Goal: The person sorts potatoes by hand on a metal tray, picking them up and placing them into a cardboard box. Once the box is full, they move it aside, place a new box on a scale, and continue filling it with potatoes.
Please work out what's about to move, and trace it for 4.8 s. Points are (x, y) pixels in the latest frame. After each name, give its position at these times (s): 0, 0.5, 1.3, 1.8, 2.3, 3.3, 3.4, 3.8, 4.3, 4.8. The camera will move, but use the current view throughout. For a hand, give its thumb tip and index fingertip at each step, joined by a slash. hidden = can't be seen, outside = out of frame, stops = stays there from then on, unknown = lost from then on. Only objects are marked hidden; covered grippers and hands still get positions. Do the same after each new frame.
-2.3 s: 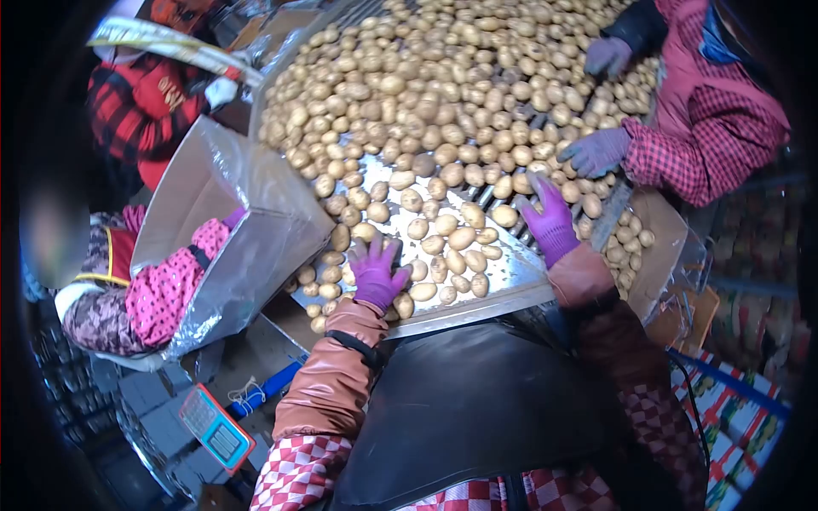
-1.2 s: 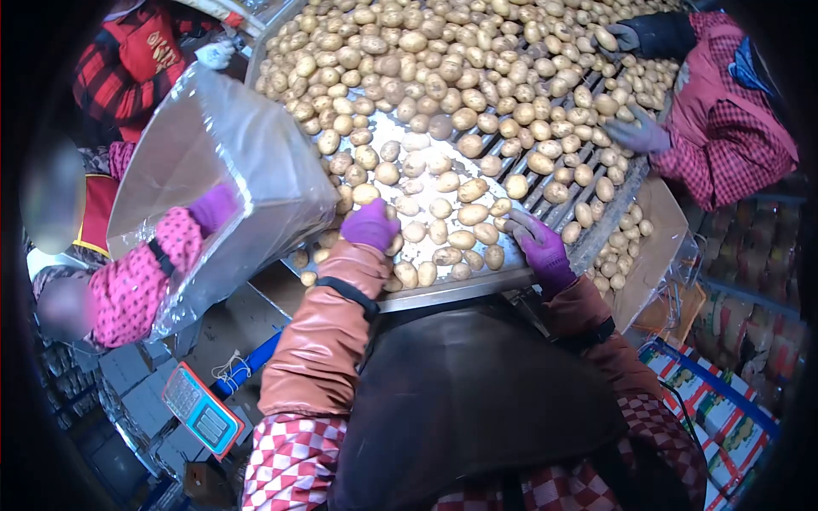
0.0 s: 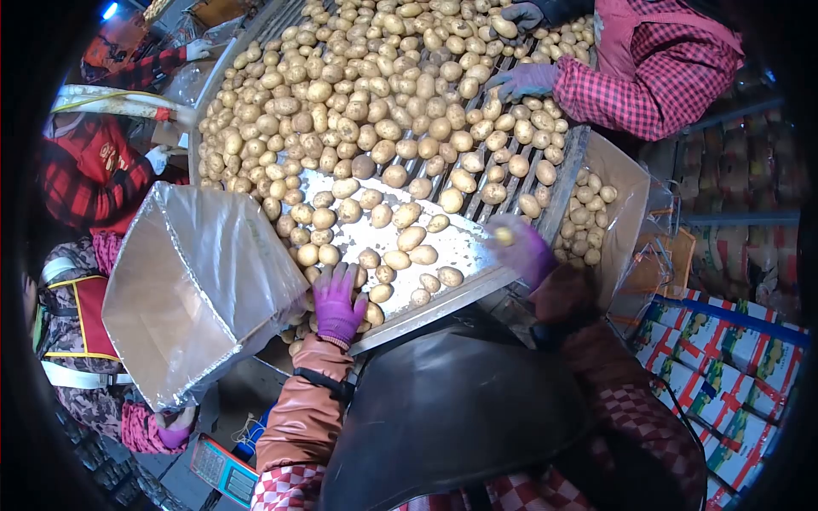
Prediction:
oval yellow potato: hidden (410, 239) (418, 185) (452, 227) (706, 265) hidden hidden hidden hidden hidden
small oblong potato: hidden hidden hidden hidden hidden (611, 271) (608, 277) (586, 328) hidden hidden
left hand: (367, 298)/(355, 267) (366, 293)/(354, 264) (419, 207)/(403, 160) (449, 258)/(447, 212) (387, 265)/(385, 230) (393, 273)/(388, 237) (390, 275)/(388, 239) (387, 277)/(389, 241) (394, 282)/(389, 249) (356, 315)/(346, 283)
right hand: (498, 228)/(492, 218) (416, 247)/(412, 240) (426, 159)/(411, 169) (447, 234)/(441, 215) (674, 270)/(680, 262) (620, 268)/(602, 255) (619, 274)/(600, 260) (597, 321)/(580, 320) (595, 230)/(575, 217) (409, 217)/(403, 192)

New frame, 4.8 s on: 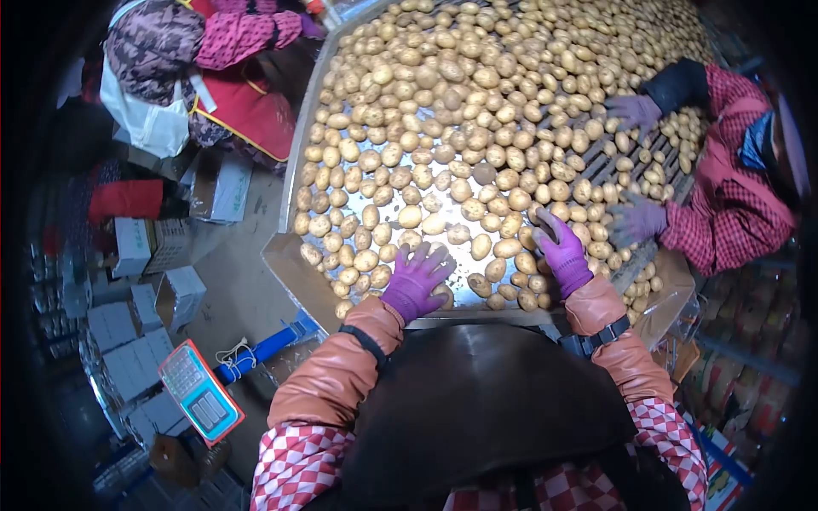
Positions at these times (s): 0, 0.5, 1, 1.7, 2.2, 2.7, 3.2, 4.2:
left hand: (442, 296)/(449, 265) (459, 165)/(450, 137) (388, 188)/(383, 173) (427, 194)/(422, 192) (415, 172)/(415, 156) (509, 258)/(507, 233) (404, 266)/(397, 232) (490, 253)/(501, 215)
right hand: (534, 237)/(537, 213) (479, 266)/(476, 235) (486, 213)/(496, 184) (513, 239)/(495, 224) (635, 316)/(648, 307) (540, 263)/(518, 249) (589, 235)/(590, 217) (614, 256)/(608, 230)

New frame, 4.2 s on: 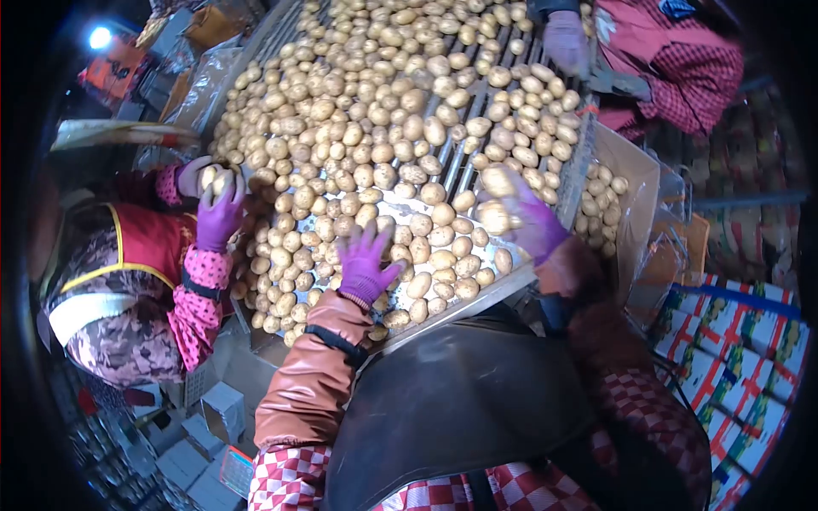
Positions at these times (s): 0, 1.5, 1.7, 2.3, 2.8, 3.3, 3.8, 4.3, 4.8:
handful of small potatoes: hidden (521, 251) (518, 244) (507, 213) (514, 198) (508, 228) (464, 268) (447, 281) (475, 285)
left hand: (400, 266)/(388, 227) (386, 277)/(382, 261) (423, 206)/(423, 190) (419, 151)/(403, 146) (479, 142)/(468, 130) (501, 241)/(502, 219) (444, 290)/(456, 243) (419, 287)/(439, 257) (423, 275)/(421, 250)
right hand: (506, 200)/(496, 175) (528, 241)/(514, 222) (522, 230)/(506, 214) (521, 189)/(480, 193) (539, 180)/(503, 176) (534, 205)/(496, 208) (480, 256)/(459, 245) (460, 260)/(436, 255) (499, 265)/(470, 264)

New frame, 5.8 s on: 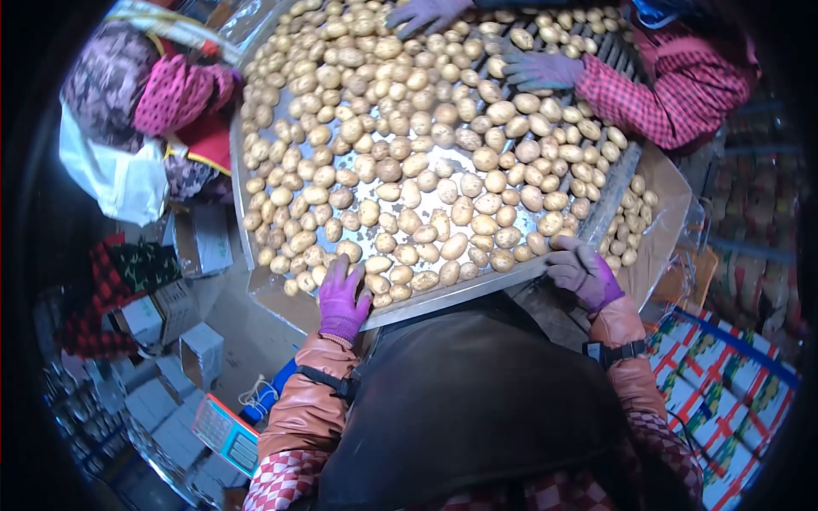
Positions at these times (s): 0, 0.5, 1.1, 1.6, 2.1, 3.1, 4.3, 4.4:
left hand: (369, 297)/(361, 266) (360, 293)/(354, 274) (369, 286)/(353, 265) (327, 257)/(305, 244) (348, 246)/(333, 220) (401, 201)/(394, 179) (469, 244)/(459, 189) (459, 251)/(454, 197)
right hand: (578, 244)/(561, 246) (487, 186)/(481, 172) (515, 180)/(517, 158) (444, 196)/(442, 154) (447, 199)/(437, 184) (459, 236)/(452, 209) (588, 189)/(589, 172) (571, 180)/(572, 161)

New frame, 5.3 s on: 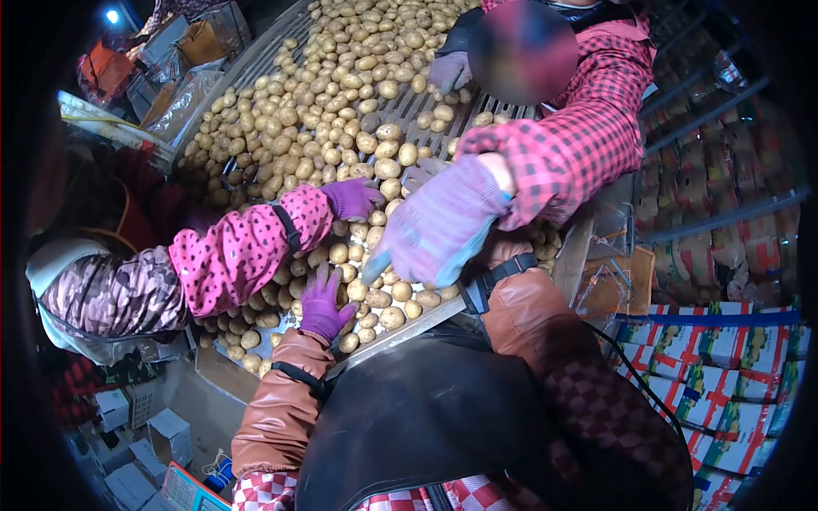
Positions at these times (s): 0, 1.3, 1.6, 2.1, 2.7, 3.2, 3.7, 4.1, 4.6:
left hand: (354, 308)/(338, 269) (327, 281)/(316, 260) (308, 286)/(288, 258) (248, 285)/(261, 275) (250, 289)/(265, 279) (244, 297)/(259, 285) (210, 268)/(214, 249) (189, 269)/(202, 249) (254, 268)/(249, 260)
right hand: (420, 193)/(398, 191) (455, 175)/(436, 173) (440, 213)/(444, 181) (501, 210)/(479, 205) (482, 216)/(460, 211) (463, 212)/(439, 208) (405, 204)/(387, 200) (280, 347)/(275, 340) (270, 362)/(274, 366)

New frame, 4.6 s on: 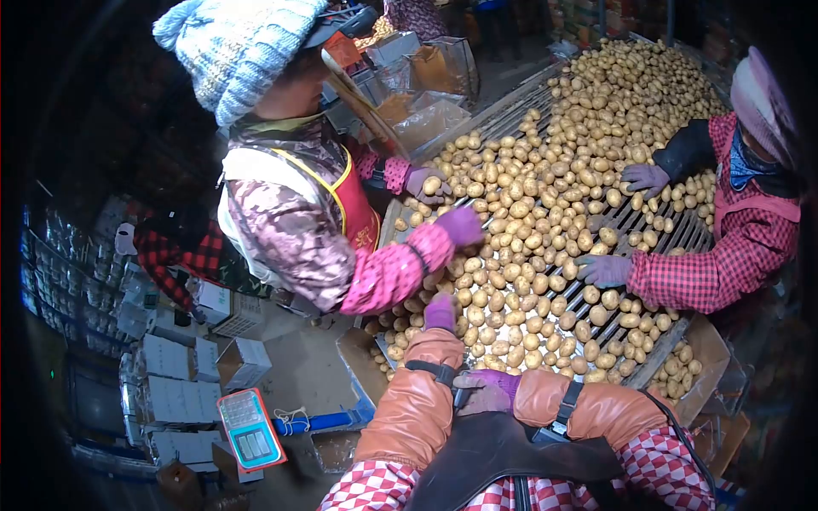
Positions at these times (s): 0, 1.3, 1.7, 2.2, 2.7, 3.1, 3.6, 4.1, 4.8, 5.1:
left hand: (459, 300)/(455, 291) (526, 276)/(498, 248) (501, 274)/(488, 248) (487, 328)/(484, 310) (483, 328)/(481, 312) (500, 343)/(498, 315) (473, 322)/(473, 308) (448, 312)/(449, 303) (434, 268)/(448, 265) (332, 306)/(346, 295)
right hand: (458, 380)/(456, 384) (526, 337)/(496, 334) (531, 337)/(501, 333) (530, 335)/(504, 333) (534, 331)/(508, 328) (559, 324)/(542, 313) (609, 308)/(588, 300) (628, 279)/(609, 270) (664, 291)/(651, 272) (685, 322)/(674, 299)

